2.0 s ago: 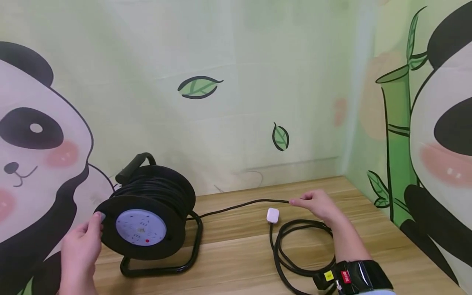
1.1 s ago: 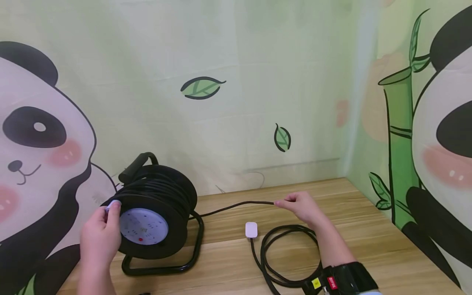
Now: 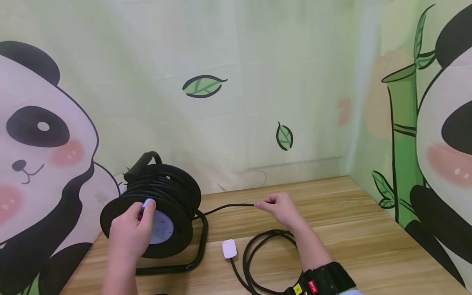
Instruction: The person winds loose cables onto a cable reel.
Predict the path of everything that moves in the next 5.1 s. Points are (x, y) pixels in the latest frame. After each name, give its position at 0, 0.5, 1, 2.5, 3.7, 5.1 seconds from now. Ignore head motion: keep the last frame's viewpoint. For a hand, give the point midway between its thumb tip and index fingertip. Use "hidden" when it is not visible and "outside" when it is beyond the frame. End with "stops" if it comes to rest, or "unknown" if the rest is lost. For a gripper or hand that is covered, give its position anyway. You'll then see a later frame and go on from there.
black cable with white plug: (268, 232) (255, 237) (248, 240) (233, 249) (271, 220) (300, 227)
left hand: (154, 205) (168, 211) (178, 219) (186, 236) stops
right hand: (254, 203) (243, 206) (234, 206) (222, 211) (270, 190) (316, 187)

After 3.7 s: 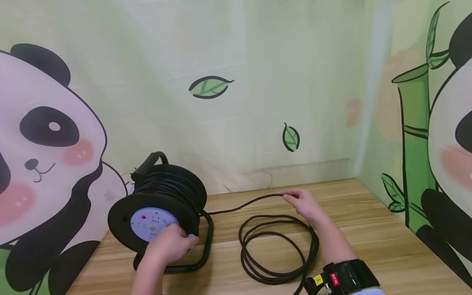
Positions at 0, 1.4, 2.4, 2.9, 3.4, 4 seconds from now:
black cable with white plug: (277, 221) (307, 230) (307, 229) (305, 229) (298, 230) (292, 230)
left hand: (191, 237) (192, 238) (191, 240) (186, 245) (177, 252) (163, 253)
right hand: (276, 191) (323, 189) (314, 181) (305, 187) (292, 188) (279, 190)

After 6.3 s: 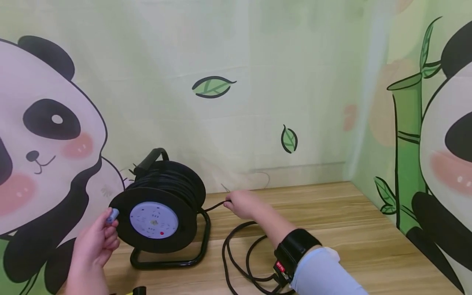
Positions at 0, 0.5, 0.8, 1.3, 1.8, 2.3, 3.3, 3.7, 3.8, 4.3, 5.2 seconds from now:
black cable with white plug: (245, 225) (236, 226) (238, 226) (255, 231) (276, 229) (305, 222) (319, 209) (319, 209) (319, 209) (317, 210) (306, 221)
left hand: (122, 207) (125, 200) (125, 198) (125, 197) (124, 197) (124, 198) (124, 197) (125, 196) (125, 196) (133, 193) (147, 196)
right hand: (224, 202) (219, 203) (225, 203) (250, 197) (270, 193) (294, 188) (307, 190) (306, 191) (304, 192) (298, 194) (285, 195)

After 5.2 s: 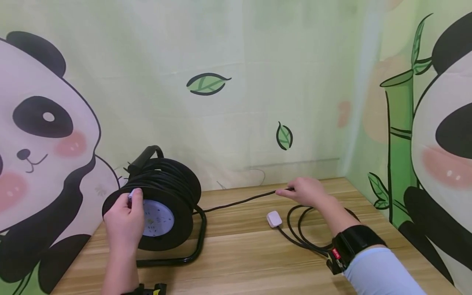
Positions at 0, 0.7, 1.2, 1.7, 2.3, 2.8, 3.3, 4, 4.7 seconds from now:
black cable with white plug: (301, 217) (287, 221) (278, 222) (270, 223) (259, 225) (246, 228) (235, 234) (250, 231) (271, 232)
left hand: (142, 194) (157, 197) (170, 202) (180, 211) (187, 221) (186, 230) (183, 234) stops
right hand: (280, 192) (268, 196) (258, 198) (249, 200) (237, 204) (224, 207) (213, 206) (234, 200) (279, 187)

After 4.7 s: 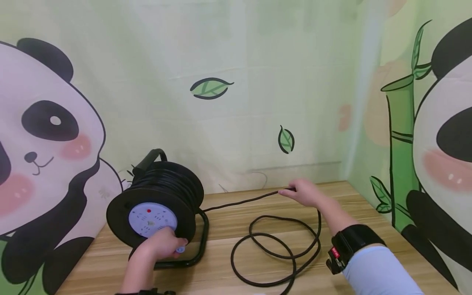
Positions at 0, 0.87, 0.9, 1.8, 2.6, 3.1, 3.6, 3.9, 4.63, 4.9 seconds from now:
black cable with white plug: (273, 235) (309, 208) (309, 208) (306, 210) (298, 213) (292, 214) (284, 216) (280, 217) (271, 221) (267, 222)
left hand: (185, 236) (185, 236) (185, 236) (176, 245) (167, 248) (162, 248) (152, 247) (147, 246) (137, 242) (134, 237)
right hand: (281, 190) (303, 186) (303, 186) (296, 189) (287, 190) (281, 192) (272, 196) (268, 197) unknown

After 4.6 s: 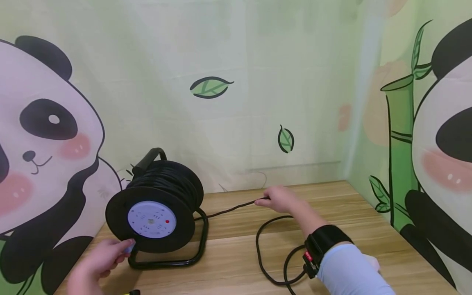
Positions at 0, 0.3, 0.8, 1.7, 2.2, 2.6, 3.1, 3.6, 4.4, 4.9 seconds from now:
black cable with white plug: (270, 220) (267, 222) (259, 225) (241, 232) (230, 236) (228, 236) (235, 228) (257, 227) (285, 215) (288, 201)
left hand: (137, 242) (134, 237) (127, 230) (121, 208) (127, 200) stops

